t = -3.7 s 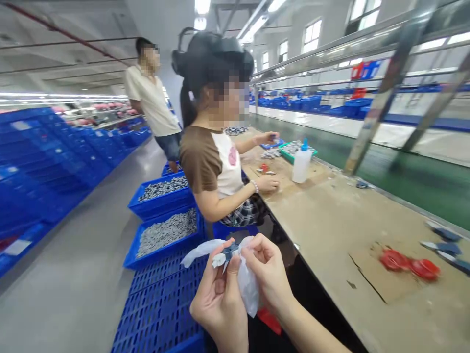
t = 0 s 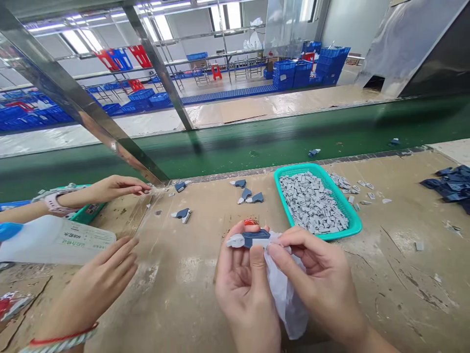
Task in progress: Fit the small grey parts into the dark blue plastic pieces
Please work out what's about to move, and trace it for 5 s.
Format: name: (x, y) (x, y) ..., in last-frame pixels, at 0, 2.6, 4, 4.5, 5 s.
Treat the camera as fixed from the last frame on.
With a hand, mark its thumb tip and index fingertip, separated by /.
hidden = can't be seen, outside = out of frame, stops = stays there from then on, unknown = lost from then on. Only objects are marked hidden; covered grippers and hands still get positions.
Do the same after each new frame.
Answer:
dark blue plastic piece with grey tip: (250, 238) (190, 157) (190, 157) hidden hidden
white wiping cloth: (286, 289) hidden hidden outside outside
left hand: (261, 242)/(241, 226) (241, 155)/(238, 149) unknown

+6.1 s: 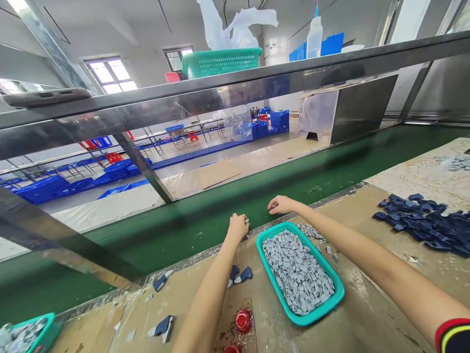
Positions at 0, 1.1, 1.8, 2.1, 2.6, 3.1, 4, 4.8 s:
dark blue plastic piece with grey tip: (247, 223) outside outside outside outside outside outside outside
small grey part: hidden hidden (253, 342) (246, 328) (248, 326) (246, 336) outside outside
left hand: (250, 222)/(246, 218) (182, 331)/(186, 314) outside outside outside outside outside outside
right hand: (270, 212)/(270, 211) (275, 255)/(278, 251) (253, 343)/(259, 342) (245, 328)/(253, 326) (246, 326)/(254, 326) (244, 336)/(252, 338) outside outside

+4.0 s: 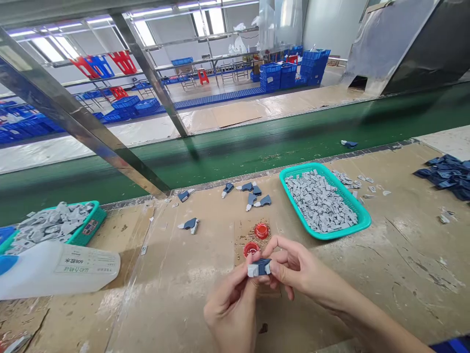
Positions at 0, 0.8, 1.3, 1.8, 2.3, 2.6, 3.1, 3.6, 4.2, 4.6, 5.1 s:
dark blue plastic piece with grey tip: (260, 268) (281, 265) (257, 254) (220, 263) (226, 262) (243, 261) (256, 273) (268, 265) (271, 248) (258, 246) (208, 189)
small grey part: (269, 267) (286, 257) (295, 239) (266, 227) (265, 228) (263, 254) (267, 271) (275, 267) (274, 257) (259, 255) hidden
left hand: (258, 276)/(252, 264) (271, 269)/(272, 265) (259, 256)/(242, 247) (224, 264)/(211, 259) (232, 266)/(220, 259) (248, 268)/(234, 257) (259, 278)/(251, 267) (274, 273)/(263, 257) (273, 254)/(270, 240) (261, 250)/(255, 234) (214, 191)/(213, 181)
right hand: (266, 265)/(267, 261) (288, 261)/(282, 253) (300, 241)/(299, 243) (266, 226)/(271, 232) (267, 228)/(272, 234) (266, 252)/(273, 258) (266, 268)/(277, 269) (273, 266)/(280, 266) (285, 267)/(280, 264) (320, 241)/(315, 235) (308, 206)/(305, 206)

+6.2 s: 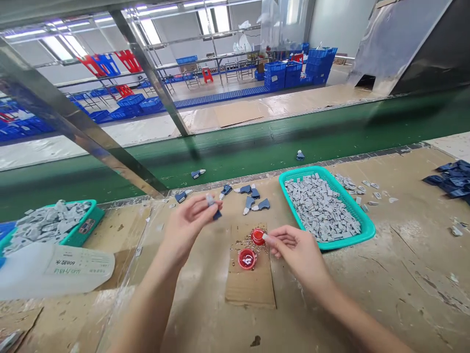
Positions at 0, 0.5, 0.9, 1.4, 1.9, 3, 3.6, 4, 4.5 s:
dark blue plastic piece with grey tip: (214, 207) (182, 293) (209, 277) (229, 276) (245, 279) (211, 164) (192, 176) stops
dark blue plastic piece with grey tip: (300, 155) (300, 155) (300, 155) (300, 155) (300, 155) (300, 155) (226, 164) (168, 242) (191, 283)
small grey part: (265, 236) (260, 237) (259, 236) (261, 252) (259, 274) hidden hidden hidden hidden
small grey part: hidden hidden hidden hidden hidden hidden (271, 234) (259, 236) (258, 237)
left hand: (218, 206)/(216, 197) (199, 291)/(190, 276) (223, 279)/(213, 266) (242, 277)/(229, 264) (257, 281)/(241, 267) (214, 167)/(212, 164) (230, 168)/(228, 164) (193, 244)/(183, 229) (203, 284)/(193, 276)
right hand: (267, 236)/(267, 240) (260, 234)/(264, 241) (258, 234)/(264, 241) (261, 251)/(269, 259) (257, 272)/(268, 276) (298, 203)/(297, 202) (275, 233)/(270, 233) (259, 234)/(263, 240) (259, 237)/(264, 244)

